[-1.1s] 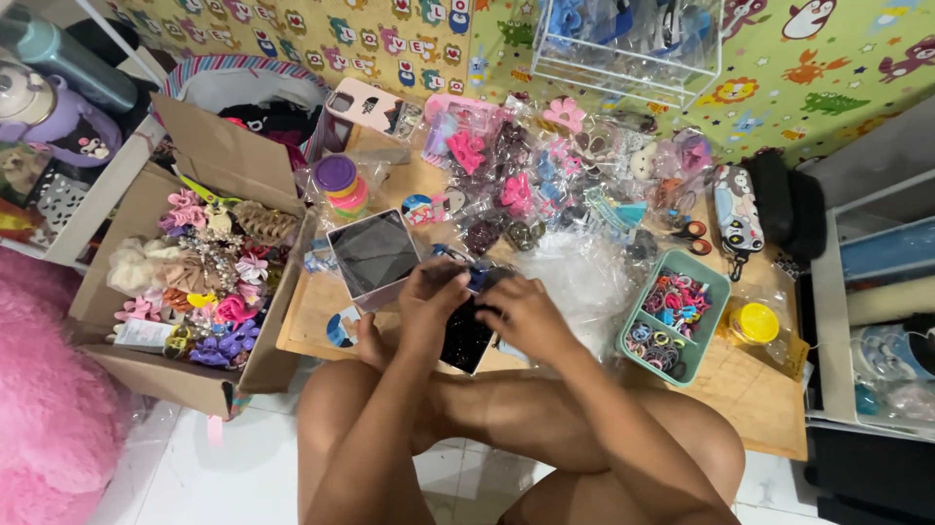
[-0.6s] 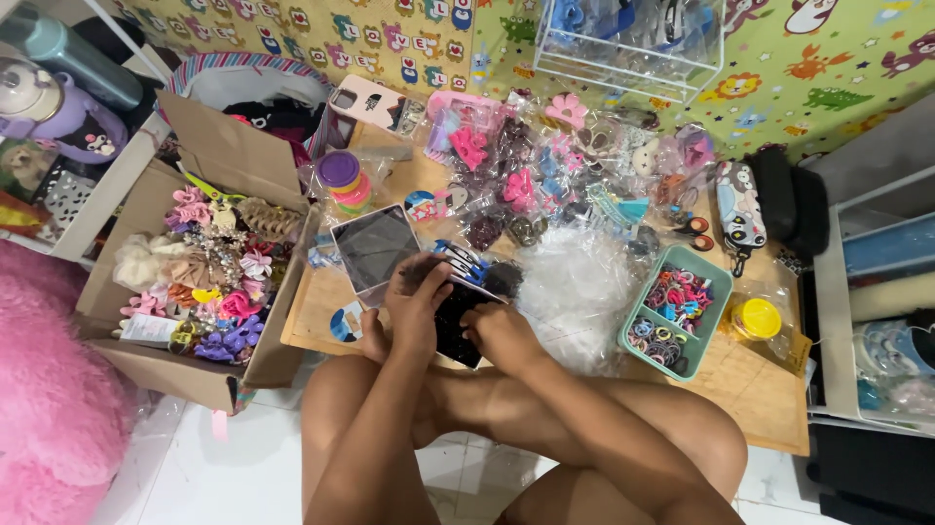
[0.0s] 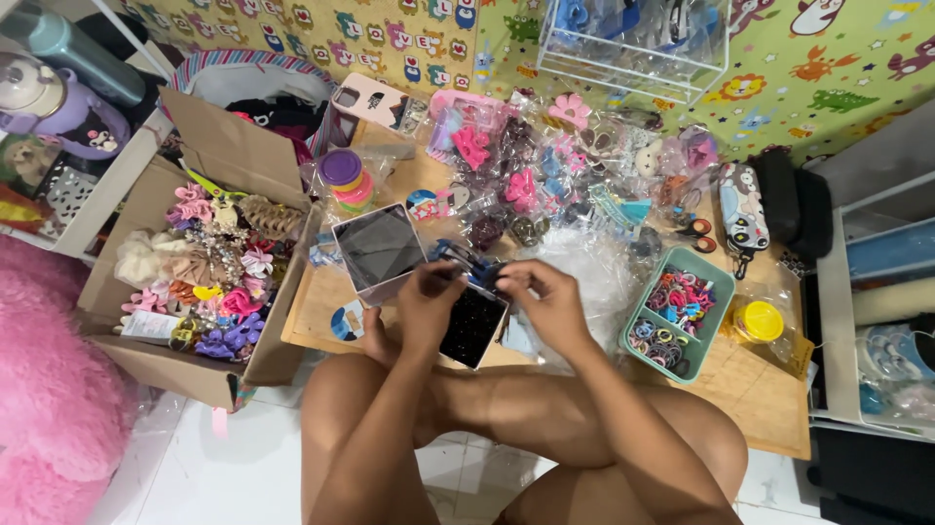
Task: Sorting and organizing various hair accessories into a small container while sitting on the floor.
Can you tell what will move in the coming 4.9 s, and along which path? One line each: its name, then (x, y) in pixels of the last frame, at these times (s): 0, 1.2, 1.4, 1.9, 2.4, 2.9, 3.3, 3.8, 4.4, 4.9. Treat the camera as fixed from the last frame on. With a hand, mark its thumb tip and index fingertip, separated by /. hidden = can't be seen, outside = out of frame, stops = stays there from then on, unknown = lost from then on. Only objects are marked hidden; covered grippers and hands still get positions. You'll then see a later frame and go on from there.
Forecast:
small bunch of black hair ties: (444, 276) (449, 282) (447, 286) (445, 285) (442, 285) (463, 287) (473, 292) (458, 281) (458, 280) (444, 271)
left hand: (469, 280)/(452, 264) (476, 280)/(463, 276) (477, 281)/(464, 278) (477, 282)/(463, 281) (472, 279)/(459, 281) (481, 290)/(471, 274) (488, 301)/(482, 281) (478, 280)/(462, 267) (478, 279)/(463, 269) (465, 271)/(451, 274)
right hand: (497, 283)/(500, 269) (479, 323)/(480, 308) (451, 352)/(461, 333) (455, 344)/(460, 329) (466, 324)/(462, 320) (517, 277)/(510, 266) (499, 292)/(490, 277) (516, 270)/(519, 267) (523, 291)/(519, 261) (493, 293)/(479, 286)

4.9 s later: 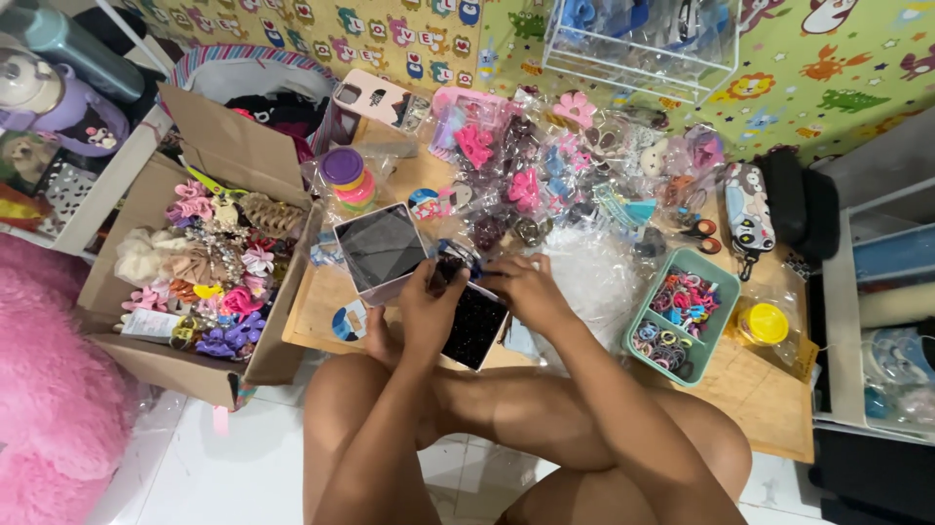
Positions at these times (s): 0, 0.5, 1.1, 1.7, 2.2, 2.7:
right hand: (495, 293)/(480, 286) (492, 290)/(485, 287) (487, 287)/(490, 288) (511, 331)/(513, 329) (491, 340)/(495, 325) (496, 329)/(493, 328)

